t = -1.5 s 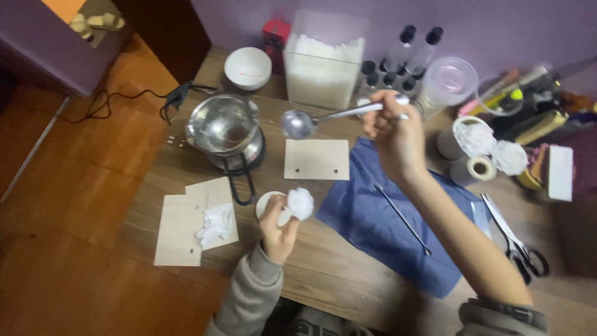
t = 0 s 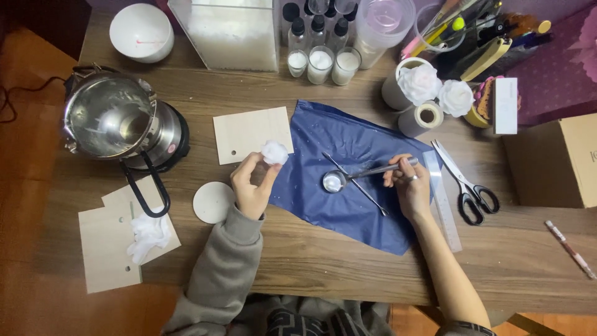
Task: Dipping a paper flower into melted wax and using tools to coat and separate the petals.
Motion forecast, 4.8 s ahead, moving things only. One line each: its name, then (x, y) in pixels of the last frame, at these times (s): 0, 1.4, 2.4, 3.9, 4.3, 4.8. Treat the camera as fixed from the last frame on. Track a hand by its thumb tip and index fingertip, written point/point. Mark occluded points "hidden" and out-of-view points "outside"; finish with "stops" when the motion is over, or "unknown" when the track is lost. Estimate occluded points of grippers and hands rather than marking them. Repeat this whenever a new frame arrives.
small white flower: (274, 152) (283, 156) stops
left hand: (277, 161)/(272, 163) (286, 165)/(280, 162) stops

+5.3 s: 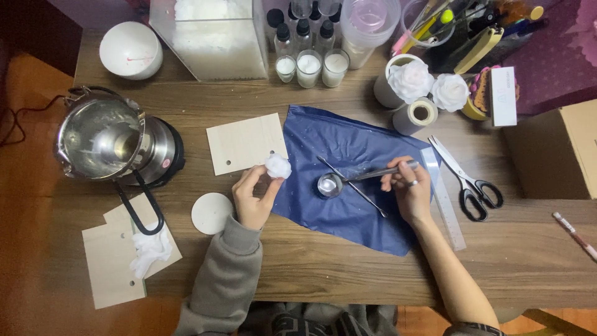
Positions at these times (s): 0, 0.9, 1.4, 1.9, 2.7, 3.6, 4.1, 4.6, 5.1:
metal ladle spoon: (364, 175) (352, 128) (158, 109) (136, 133) stops
small white flower: (278, 167) (274, 165) (290, 166) (287, 164) (292, 175) (261, 170) (233, 198) (212, 214) (211, 213)
left hand: (280, 176)/(274, 174) (274, 177)/(268, 172) (287, 179)/(280, 169) (282, 173)/(278, 165) (296, 179)/(287, 169) (269, 168)/(264, 155) (233, 204)/(235, 187) (200, 221)/(202, 213) (201, 219)/(201, 213)
right hand: (402, 161)/(389, 165) (403, 103)/(386, 108) (160, 85)/(158, 92) (151, 114)/(152, 105) (362, 184)/(364, 178) (359, 197)/(364, 192) stops

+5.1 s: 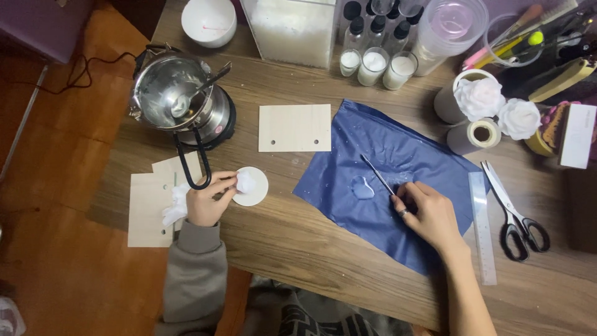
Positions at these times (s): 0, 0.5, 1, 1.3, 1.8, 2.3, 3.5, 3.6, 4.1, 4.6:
thin metal spatula tool: (388, 189) (390, 189) (395, 190) (396, 189) (393, 187) (396, 188) (425, 184) (418, 190) (406, 193) (415, 189)
left hand: (235, 185)/(237, 179) (237, 188)/(239, 179) (232, 195)/(229, 171) (236, 200)/(235, 187) (338, 157)/(357, 147) (340, 161)/(347, 158) (343, 161)/(346, 159) (349, 167)/(353, 161) (359, 176)/(357, 179) (324, 147)/(333, 154)
right hand: (392, 200)/(401, 200) (394, 198)/(401, 199) (394, 196)/(401, 194) (397, 196)/(403, 195) (394, 194)/(402, 194) (391, 190)/(399, 187) (414, 180)/(413, 177) (402, 186)/(402, 182) (396, 190)/(392, 186) (406, 184)/(402, 182)

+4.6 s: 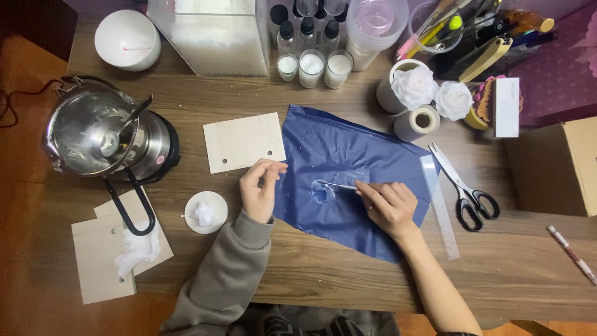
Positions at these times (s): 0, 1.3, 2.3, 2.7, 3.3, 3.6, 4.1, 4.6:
thin metal spatula tool: (371, 190) (385, 177) (381, 178) (378, 180) stops
left hand: (276, 163)/(287, 167) (274, 164)/(276, 155) (290, 170)/(297, 168) (291, 170)/(298, 169) (292, 171)/(299, 170) stops
right hand: (362, 186)/(359, 184) (382, 175)/(368, 172) (362, 179)/(363, 178) (359, 181)/(360, 180) stops

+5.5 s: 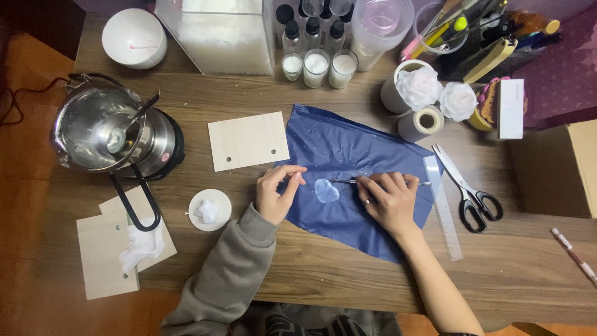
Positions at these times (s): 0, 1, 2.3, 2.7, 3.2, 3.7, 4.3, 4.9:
thin metal spatula tool: (381, 183) (376, 178) (391, 171) (379, 148) (380, 149) (371, 152) stops
left hand: (299, 173)/(306, 171) (299, 173)/(306, 171) (301, 175)/(308, 173) (300, 174)/(307, 173) (310, 183)/(313, 179) stops
right hand: (361, 184)/(362, 183) (357, 180)/(357, 179) (375, 173)/(365, 173) (347, 154)/(350, 155) (350, 168)/(355, 165) (343, 173)/(350, 170) stops

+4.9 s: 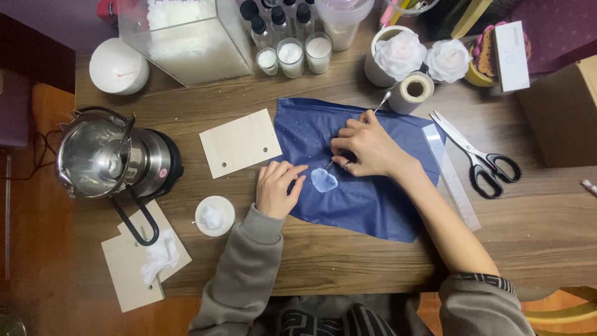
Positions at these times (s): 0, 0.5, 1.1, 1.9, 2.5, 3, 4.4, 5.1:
thin metal spatula tool: (358, 131) (358, 131) (354, 132) (348, 135) (354, 131) (358, 132) (361, 134) (366, 140)
right hand: (335, 161)/(340, 155) (333, 160)/(340, 155) (328, 160)/(335, 156) (323, 159)/(331, 159) (333, 158)/(337, 155) (336, 160)/(343, 158) (343, 164)/(349, 162) (344, 169)/(350, 168)

